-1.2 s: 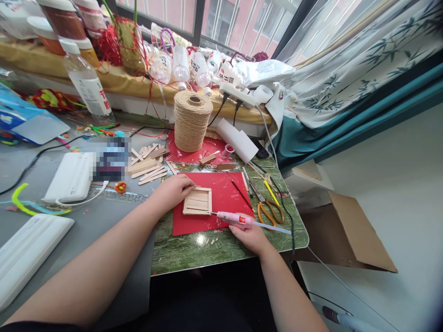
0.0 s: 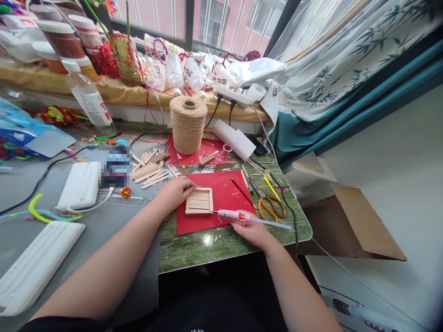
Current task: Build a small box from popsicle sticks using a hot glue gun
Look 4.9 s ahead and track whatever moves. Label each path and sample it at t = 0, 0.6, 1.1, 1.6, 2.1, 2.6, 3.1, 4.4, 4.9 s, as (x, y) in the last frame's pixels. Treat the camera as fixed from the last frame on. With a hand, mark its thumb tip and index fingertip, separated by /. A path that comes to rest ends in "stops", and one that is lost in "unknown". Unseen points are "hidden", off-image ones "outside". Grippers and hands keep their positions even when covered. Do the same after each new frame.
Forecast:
pink hot glue gun: (238, 218) (241, 215) (243, 195) (243, 198) (241, 194) stops
wooden popsicle stick: hidden hidden (195, 181) (203, 195) (208, 213) (211, 202) stops
left hand: (195, 187)/(196, 189) (196, 187)/(196, 188) (198, 182)/(198, 181) (200, 185)/(199, 187) (211, 200)/(203, 193) (196, 215)/(205, 184) (195, 213)/(205, 185) stops
right hand: (232, 225)/(224, 216) (234, 225)/(227, 214) (238, 200)/(237, 194) (254, 210)/(257, 207) (208, 205)/(211, 209) (210, 201)/(216, 205) stops

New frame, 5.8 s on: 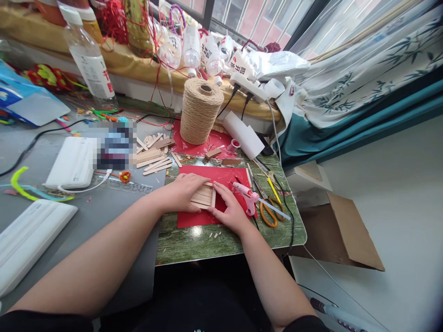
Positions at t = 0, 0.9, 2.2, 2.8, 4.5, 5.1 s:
square popsicle-stick box: (203, 195) (204, 196) (204, 196) (202, 196) (210, 186) (210, 186)
pink hot glue gun: (247, 194) (247, 194) (247, 194) (248, 194) hidden (244, 210)
left hand: (199, 209)/(211, 183) (199, 209)/(211, 182) (201, 208)/(210, 180) (188, 204)/(199, 181) (206, 198)/(199, 197) (206, 199)/(200, 197)
right hand: (209, 210)/(212, 185) (210, 211)/(214, 184) (212, 218)/(220, 186) (244, 204)/(248, 196) unknown

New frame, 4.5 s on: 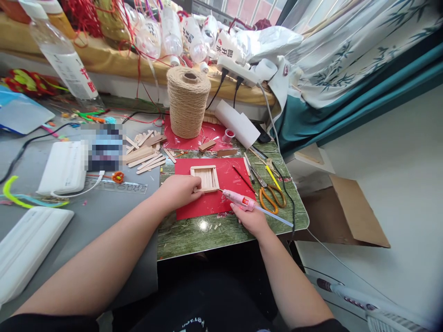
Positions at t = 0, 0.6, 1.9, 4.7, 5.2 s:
pink hot glue gun: hidden (241, 200) (249, 198) (228, 207) (227, 208)
left hand: (202, 191)/(195, 191) (202, 192)/(196, 191) (188, 191)/(198, 184) (196, 191)/(198, 190) (195, 190)/(197, 190)

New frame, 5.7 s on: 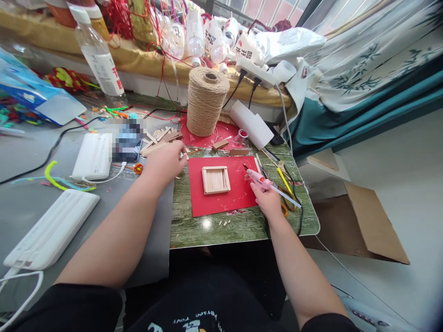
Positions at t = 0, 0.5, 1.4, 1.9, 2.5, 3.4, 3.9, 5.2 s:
pink hot glue gun: (250, 192) (260, 181) stops
wooden popsicle stick: hidden hidden (204, 166) (223, 190) (214, 192) (228, 194) (229, 192) (226, 191)
left hand: (183, 157)/(185, 153) (178, 155)/(177, 157) (207, 166)/(206, 165) (226, 185)/(224, 179) (227, 182)/(220, 175) (208, 172)/(206, 174) (207, 179)/(200, 180) (207, 178)/(201, 179)

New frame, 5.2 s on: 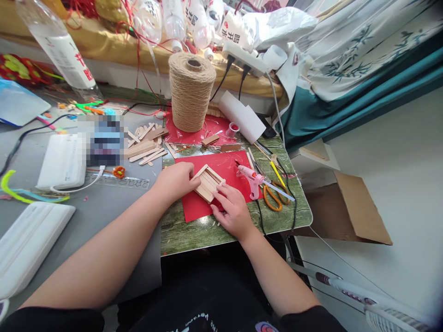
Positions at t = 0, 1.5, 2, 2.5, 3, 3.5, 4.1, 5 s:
left hand: (197, 178)/(191, 180) (196, 179)/(190, 180) (198, 178)/(192, 179) (201, 177)/(196, 177) (201, 175)/(199, 175) (201, 176)/(198, 176) (194, 169)/(193, 171) (196, 173)/(193, 177)
right hand: (215, 207)/(211, 194) (221, 202)/(215, 187) (223, 201)/(221, 186) (227, 194)/(229, 180) (223, 198)/(221, 190) (220, 198)/(222, 185) (220, 200)/(221, 181) (215, 212)/(209, 194)

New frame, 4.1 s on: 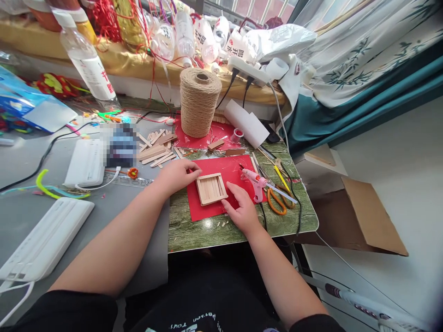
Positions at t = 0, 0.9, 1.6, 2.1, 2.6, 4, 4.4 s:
square popsicle-stick box: (211, 189) (210, 189) (223, 182) (219, 186) (219, 183) (212, 191) (212, 191)
left hand: (200, 172)/(200, 174) (202, 175)/(200, 179) (214, 175)/(213, 175) (212, 178)/(220, 165) (214, 173)/(215, 167) (163, 161)/(163, 158) (179, 153)/(178, 152)
right hand: (224, 201)/(226, 183) (219, 212)/(214, 194) (225, 206)/(236, 179) (227, 204)/(227, 184) (227, 195)/(224, 187) (233, 201)/(230, 194) (264, 199)/(275, 192)

